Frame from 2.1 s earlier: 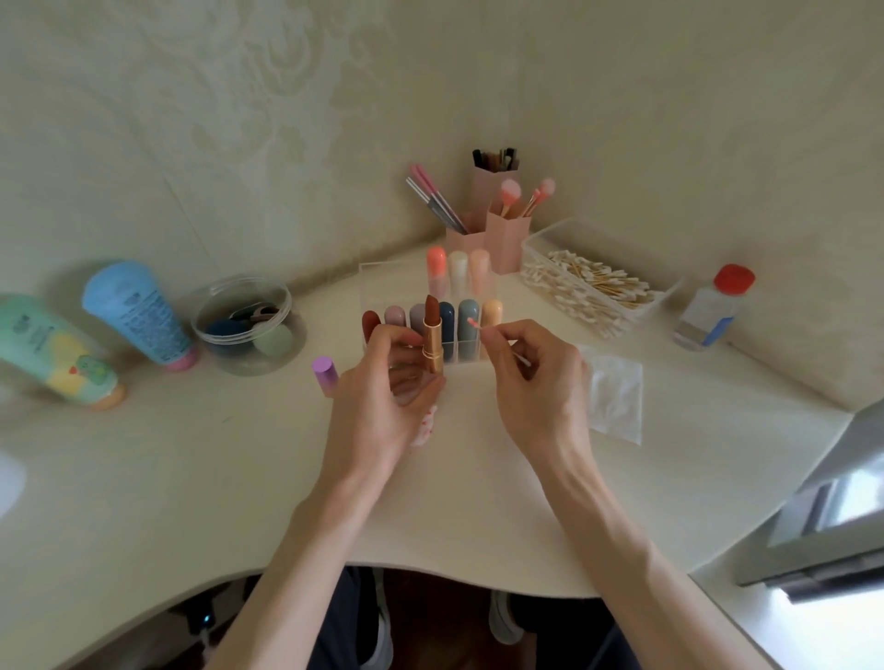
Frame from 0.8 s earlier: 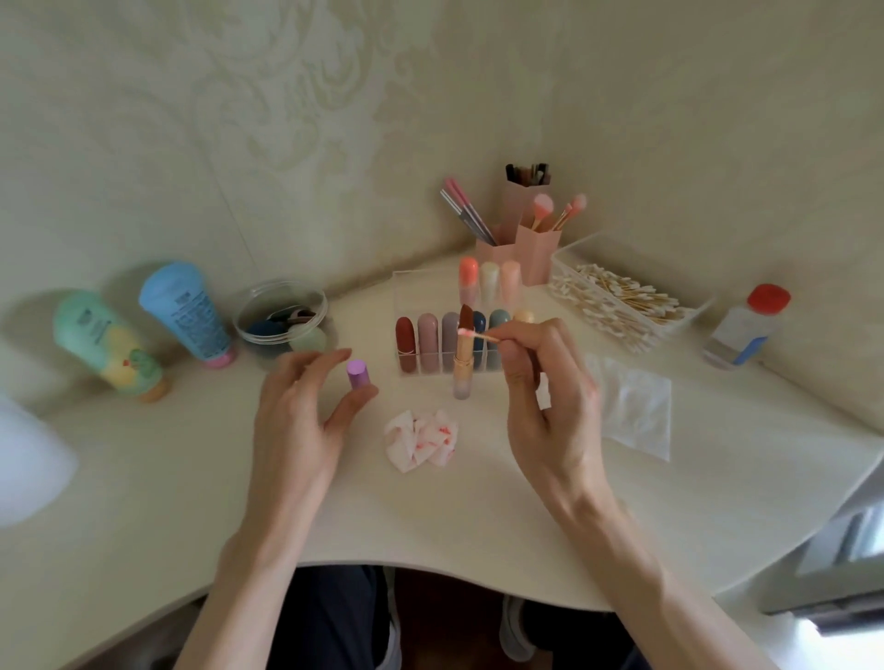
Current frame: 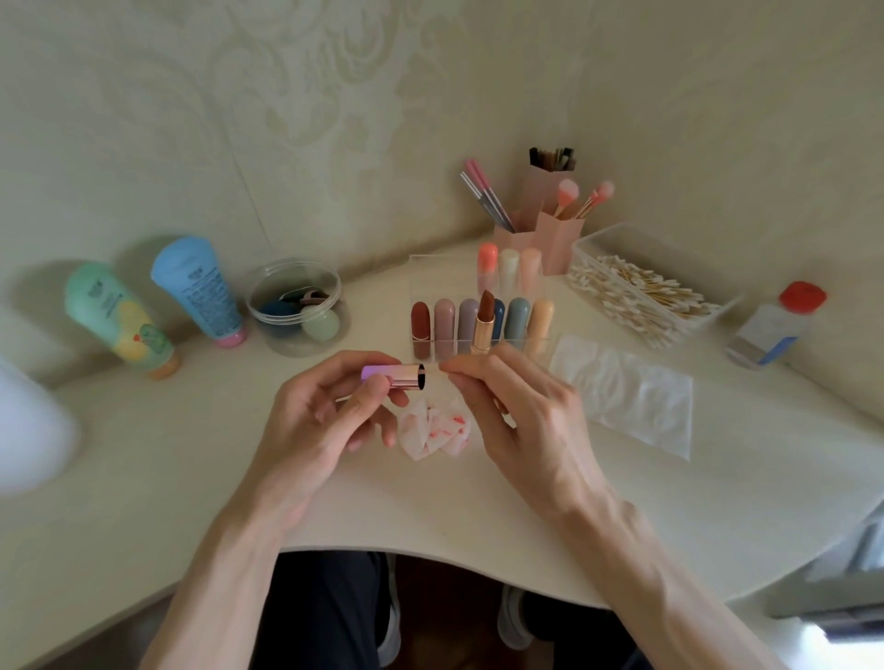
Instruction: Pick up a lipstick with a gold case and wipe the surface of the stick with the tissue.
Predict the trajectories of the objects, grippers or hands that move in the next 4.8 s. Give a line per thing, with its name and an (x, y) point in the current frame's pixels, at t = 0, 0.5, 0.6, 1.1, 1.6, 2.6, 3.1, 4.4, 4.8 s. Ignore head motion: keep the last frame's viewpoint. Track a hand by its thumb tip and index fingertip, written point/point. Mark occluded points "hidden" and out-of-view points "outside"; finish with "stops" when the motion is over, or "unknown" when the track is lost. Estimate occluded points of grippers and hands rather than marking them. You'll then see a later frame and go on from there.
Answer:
gold-case lipstick: (483, 332) (483, 332) (483, 332) (483, 332) (483, 332) (483, 332) (483, 332) (390, 353) (375, 355)
purple metallic lipstick cap: (394, 376) (381, 368) (382, 369) (392, 378) (386, 373) (408, 371) (427, 370) (337, 384) (303, 381)
stained cotton swab: (445, 365) (431, 389) (430, 391) (447, 373) (434, 393) (518, 373) (601, 371) stops
left hand: (381, 379)/(402, 375) (372, 369)/(384, 361) (374, 369)/(385, 361) (384, 380)/(394, 370) (379, 375)/(390, 365) (409, 384)/(405, 373) (429, 387)/(427, 369) (386, 363)/(395, 336) (384, 359)/(372, 351)
right hand: (469, 369)/(458, 362) (456, 387)/(448, 384) (452, 391)/(446, 386) (468, 372)/(462, 368) (455, 390)/(450, 388) (520, 374)/(516, 376) (616, 375)/(613, 370) (413, 387)/(414, 376) (407, 384)/(401, 352)

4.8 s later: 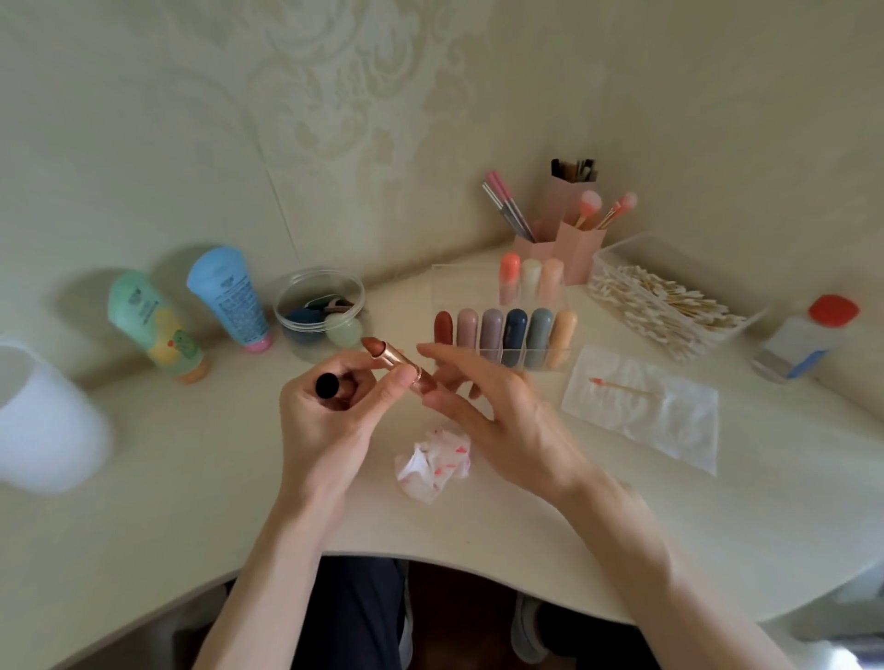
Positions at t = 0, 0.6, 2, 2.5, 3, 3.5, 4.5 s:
gold-case lipstick: (402, 363) (437, 353) (447, 356) (462, 244) (443, 256) (445, 276) hidden
purple metallic lipstick cap: (331, 388) (370, 364) (425, 324) (445, 205) (436, 220) (442, 243) hidden
left hand: (410, 367)/(398, 360) (431, 376)/(407, 344) (444, 329)/(431, 304) (460, 185)/(446, 167) (450, 211)/(444, 196) (453, 241)/(455, 217) (514, 265)/(514, 252)
right hand: (431, 392)/(425, 360) (450, 377)/(467, 357) (452, 377)/(457, 345) (482, 367)/(471, 358) (474, 375)/(465, 370) (474, 377)/(467, 372) (478, 373)/(467, 364)

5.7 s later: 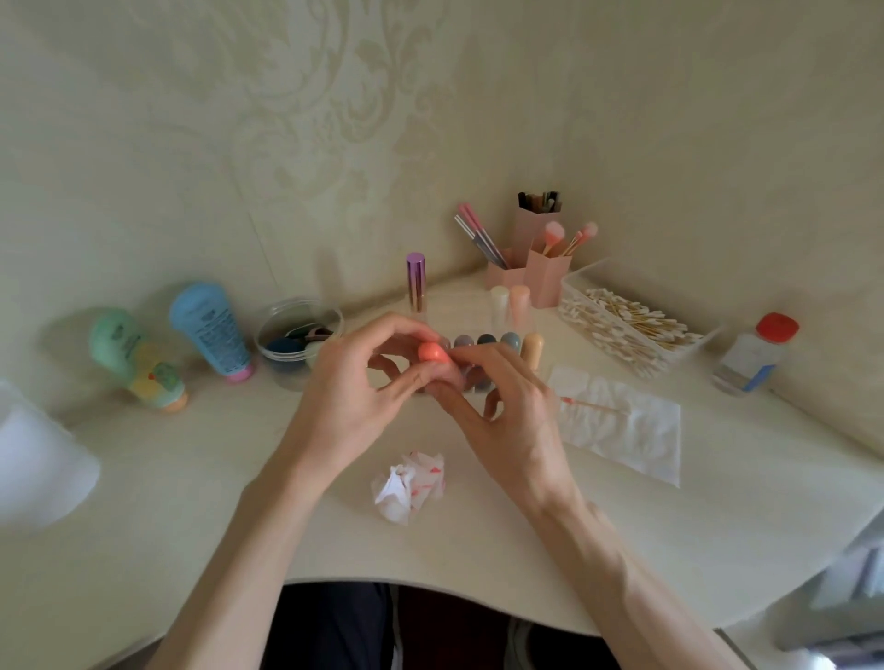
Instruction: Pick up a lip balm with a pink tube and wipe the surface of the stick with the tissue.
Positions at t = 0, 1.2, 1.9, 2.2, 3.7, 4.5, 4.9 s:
crumpled stained tissue: (407, 485) (407, 485) (407, 485) (407, 485) (417, 444) (439, 405) (444, 409)
pink-tube lip balm: (450, 376) (433, 385) (416, 395) (406, 393) (347, 365) (366, 373) (375, 375)
coral lip balm cap: (432, 355) (346, 406) hidden hidden hidden hidden hidden
left hand: (447, 363)/(437, 345) (348, 412)/(352, 390) (401, 393)/(399, 379) (392, 389)/(396, 379) (364, 377)/(383, 371) (379, 385)/(395, 386) (386, 391)/(405, 401)
right hand: (436, 379)/(449, 358) (431, 404)/(449, 386) (414, 416)/(424, 396) (417, 404)/(418, 392) (421, 445)/(415, 429) (454, 427)/(444, 397) (447, 397)/(444, 402)

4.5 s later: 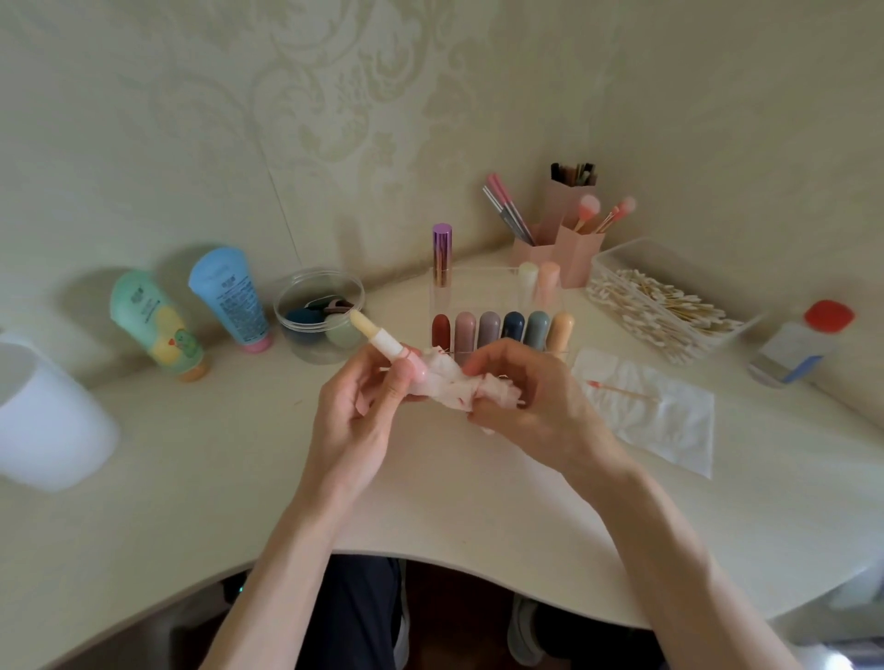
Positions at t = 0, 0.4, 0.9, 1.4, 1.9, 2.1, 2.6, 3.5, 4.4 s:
crumpled stained tissue: (461, 384) (467, 388) (482, 381) (485, 370) (467, 393) (458, 413) (465, 402) (427, 398) (247, 459)
pink-tube lip balm: (389, 347) (399, 350) (423, 361) (445, 359) (438, 353) (449, 361) (435, 357) (429, 356) (248, 405)
coral lip balm cap: hidden hidden (246, 440) (246, 440) (246, 440) (246, 440) (246, 440) (246, 440) (84, 505)
left hand: (403, 360)/(419, 362) (410, 366)/(428, 377) (435, 380)/(448, 391) (437, 381)/(439, 381) (425, 372)/(426, 384) (429, 378)/(426, 392) (415, 367)/(421, 387) (403, 377)/(407, 398) (120, 488)/(93, 491)
right hand: (477, 407)/(468, 376) (471, 375)/(468, 381) (479, 374)/(479, 372) (486, 368)/(483, 369) (474, 366)/(447, 367) (451, 381)/(440, 384) (461, 391)/(430, 389) (423, 372)/(412, 381) (241, 430)/(267, 453)

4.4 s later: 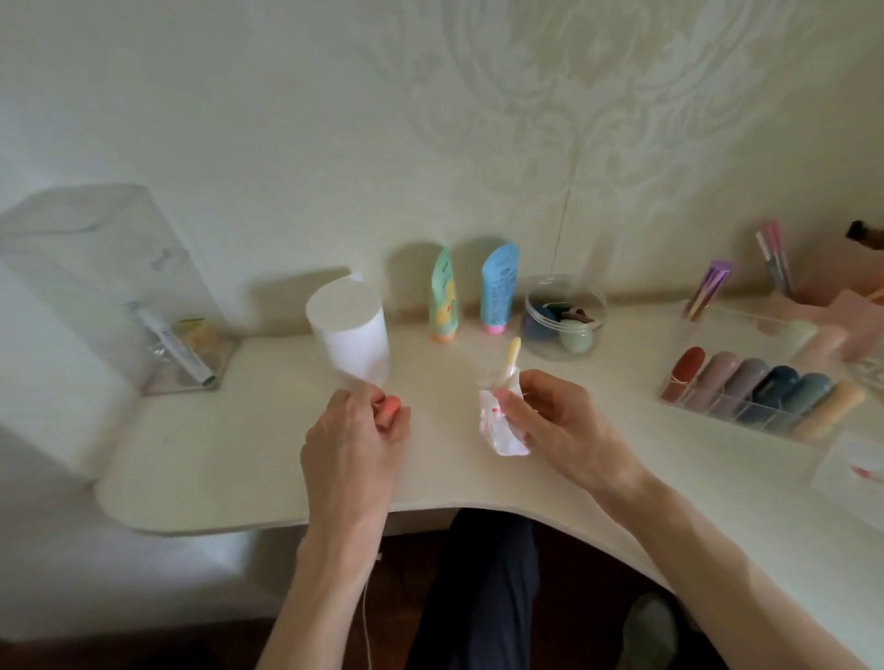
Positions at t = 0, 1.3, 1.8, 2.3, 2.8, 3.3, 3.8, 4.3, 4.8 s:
crumpled stained tissue: (501, 419) (780, 464) (805, 450) (794, 448) (804, 460) (793, 454) (825, 454) (813, 454) (820, 458)
pink-tube lip balm: (508, 376) (796, 417) (819, 406) (787, 396) (787, 396) (791, 407) (807, 423) (795, 423) (797, 425)
coral lip balm cap: (387, 410) hidden (647, 397) stops
left hand: (396, 407)/(379, 403) (691, 418)/(690, 414) (815, 463)/(787, 436) (752, 428)/(760, 406) (761, 428)/(774, 412) (756, 442)/(769, 421) (769, 444)/(795, 438) (773, 460)/(763, 443) (767, 462)/(751, 442)
right hand: (501, 394)/(511, 420) (783, 445)/(776, 463) (820, 429)/(776, 422) (808, 432)/(787, 454) (816, 445)/(798, 429) (805, 427)/(808, 419) (790, 446)/(769, 433) (780, 440)/(759, 442) (789, 440)/(758, 443)

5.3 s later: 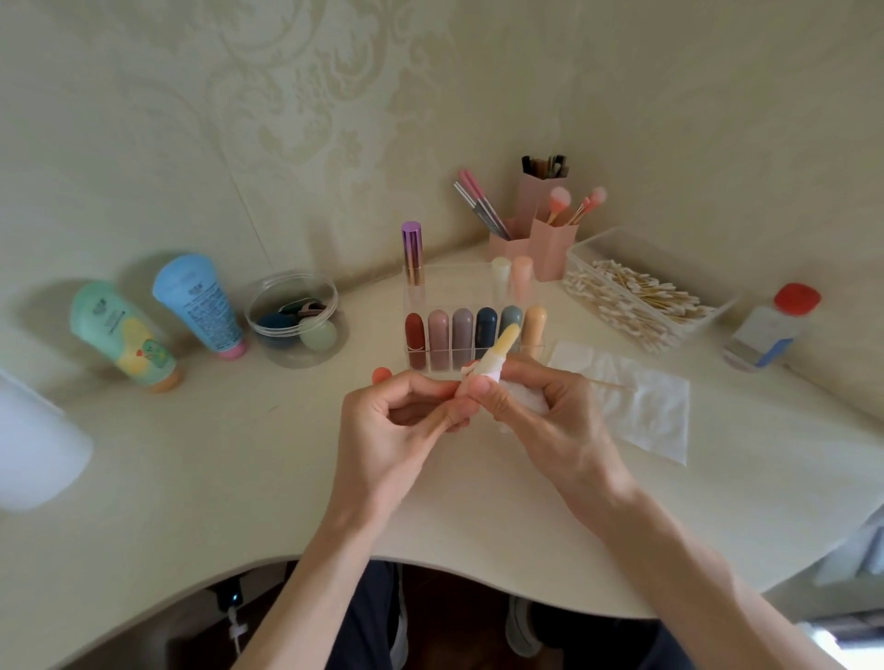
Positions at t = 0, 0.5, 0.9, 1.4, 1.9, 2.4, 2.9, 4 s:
crumpled stained tissue: (511, 391) (509, 393) (509, 394) (513, 399) (548, 390) (602, 390) (617, 390) (587, 397)
pink-tube lip balm: (490, 363) (487, 363) (485, 365) (483, 374) (462, 373) (527, 365) (543, 362) (530, 386)
left hand: (472, 397)/(464, 393) (472, 402)/(466, 389) (470, 404)/(465, 393) (485, 411)/(472, 389) (478, 403)/(469, 389) (536, 388)/(527, 374) (553, 385)/(543, 373) (550, 382)/(533, 352)
right hand: (480, 381)/(468, 388) (479, 381)/(468, 392) (478, 383)/(467, 394) (475, 393)/(471, 393) (513, 383)/(519, 390) (570, 373)/(578, 382) (587, 375)/(595, 387) (550, 388)/(538, 366)

